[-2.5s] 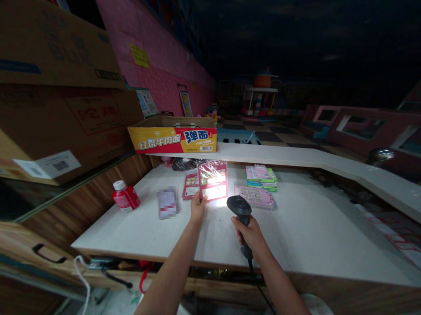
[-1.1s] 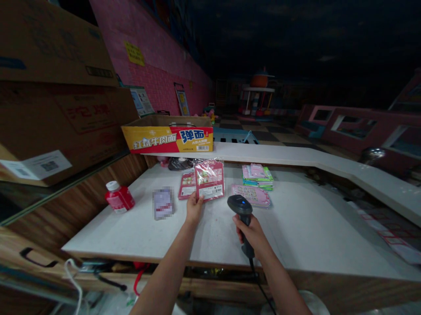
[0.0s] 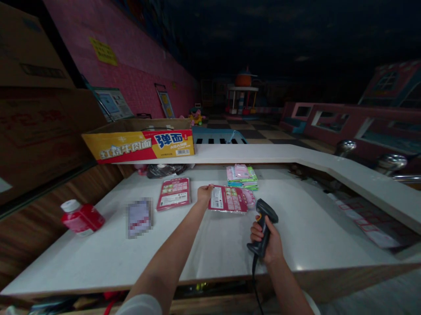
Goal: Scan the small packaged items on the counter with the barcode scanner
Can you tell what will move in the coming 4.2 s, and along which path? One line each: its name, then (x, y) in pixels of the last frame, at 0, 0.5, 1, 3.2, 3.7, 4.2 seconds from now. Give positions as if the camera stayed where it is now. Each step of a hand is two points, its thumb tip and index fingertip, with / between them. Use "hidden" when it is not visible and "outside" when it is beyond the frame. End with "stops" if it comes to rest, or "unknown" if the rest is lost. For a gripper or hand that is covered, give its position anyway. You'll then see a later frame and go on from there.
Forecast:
black handheld barcode scanner: (264, 221) (264, 222) (264, 223) (263, 224) (257, 225) (222, 227)
red plastic-wrapped packet: (174, 192) (174, 192) (175, 192) hidden (194, 187) (196, 187)
left hand: (216, 184)/(214, 189) (218, 195)/(213, 189) (183, 195)/(182, 191) unknown
right hand: (264, 217)/(260, 220) (263, 217)/(260, 220) (261, 220)/(259, 221) (260, 220)/(258, 224) (250, 222)/(248, 223) (211, 231)/(218, 235)

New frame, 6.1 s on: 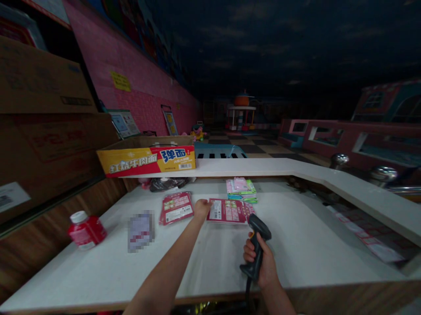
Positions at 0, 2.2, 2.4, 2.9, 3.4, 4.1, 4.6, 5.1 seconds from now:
black handheld barcode scanner: (258, 239) (256, 241) (240, 238) (219, 241) (217, 240) (255, 240) (261, 241) (261, 239)
red plastic-wrapped packet: (177, 207) (191, 202) (195, 202) (192, 203) (191, 201) (188, 202) (204, 213) (214, 213)
left hand: (214, 203)/(212, 205) (179, 222)/(177, 218) (179, 223)/(177, 219) (178, 224)/(176, 220) (178, 222)/(177, 220) (177, 220)/(175, 218) (177, 209)/(176, 210) unknown
right hand: (257, 234)/(252, 236) (252, 237)/(250, 240) (232, 236)/(233, 240) (208, 243)/(215, 249) (206, 238)/(215, 244) (253, 236)/(249, 239) (260, 236)/(258, 242) (260, 235)/(255, 239)

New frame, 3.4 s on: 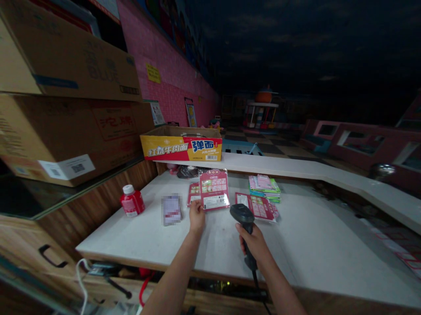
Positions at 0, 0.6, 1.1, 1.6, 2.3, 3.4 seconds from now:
black handheld barcode scanner: (245, 226) (281, 233) (288, 235) stops
red plastic-wrapped packet: (214, 189) (212, 189) (229, 201) (240, 203) (255, 205) (253, 204)
left hand: (204, 206)/(203, 203) (204, 203)/(202, 201) (206, 194)/(203, 194) unknown
right hand: (235, 223)/(241, 229) (280, 229)/(274, 232) (288, 231)/(283, 235) (287, 229)/(281, 232) (286, 229)/(282, 234) (285, 232)/(281, 232)

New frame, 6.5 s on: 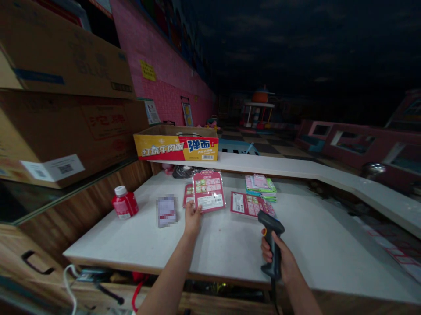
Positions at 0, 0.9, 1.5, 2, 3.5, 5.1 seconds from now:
red plastic-wrapped packet: (189, 193) (189, 193) (189, 193) (197, 193) hidden (204, 195)
right hand: (270, 231)/(264, 234) (278, 231)/(272, 234) (278, 231)/(273, 233) (277, 233)/(273, 235) (273, 232)/(269, 235) (272, 231)/(266, 234)

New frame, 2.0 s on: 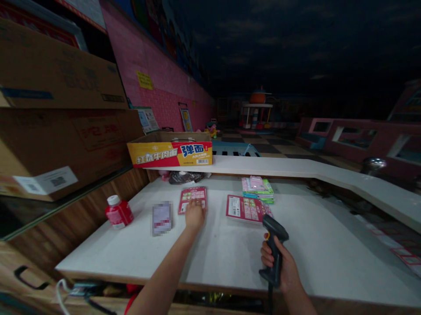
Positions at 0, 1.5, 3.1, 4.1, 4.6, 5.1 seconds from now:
red plastic-wrapped packet: (193, 199) hidden (199, 201) (231, 205) (247, 206) (244, 207)

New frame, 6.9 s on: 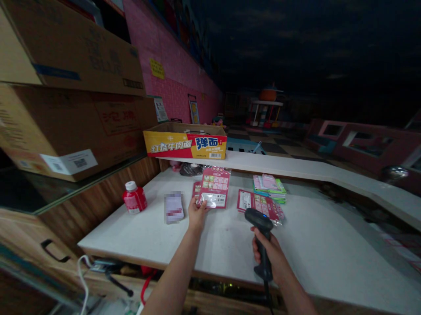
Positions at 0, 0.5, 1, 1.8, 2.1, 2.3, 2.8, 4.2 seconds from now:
black handheld barcode scanner: (261, 232) (247, 226) (265, 232) (296, 238) stops
red plastic-wrapped packet: (214, 186) (214, 187) (214, 189) (241, 201) (249, 202) (256, 201) stops
left hand: (208, 200)/(203, 197) (207, 200)/(202, 198) (207, 199)/(202, 197) (226, 187)/(223, 194) (237, 189)/(233, 188) (244, 206)/(245, 202) (247, 211)/(246, 202) (212, 206)/(199, 201)
right hand: (254, 228)/(254, 232) (238, 222)/(241, 231) (260, 228)/(258, 232) (294, 234)/(288, 237) (295, 232)/(288, 235) (294, 232)/(288, 236) stops

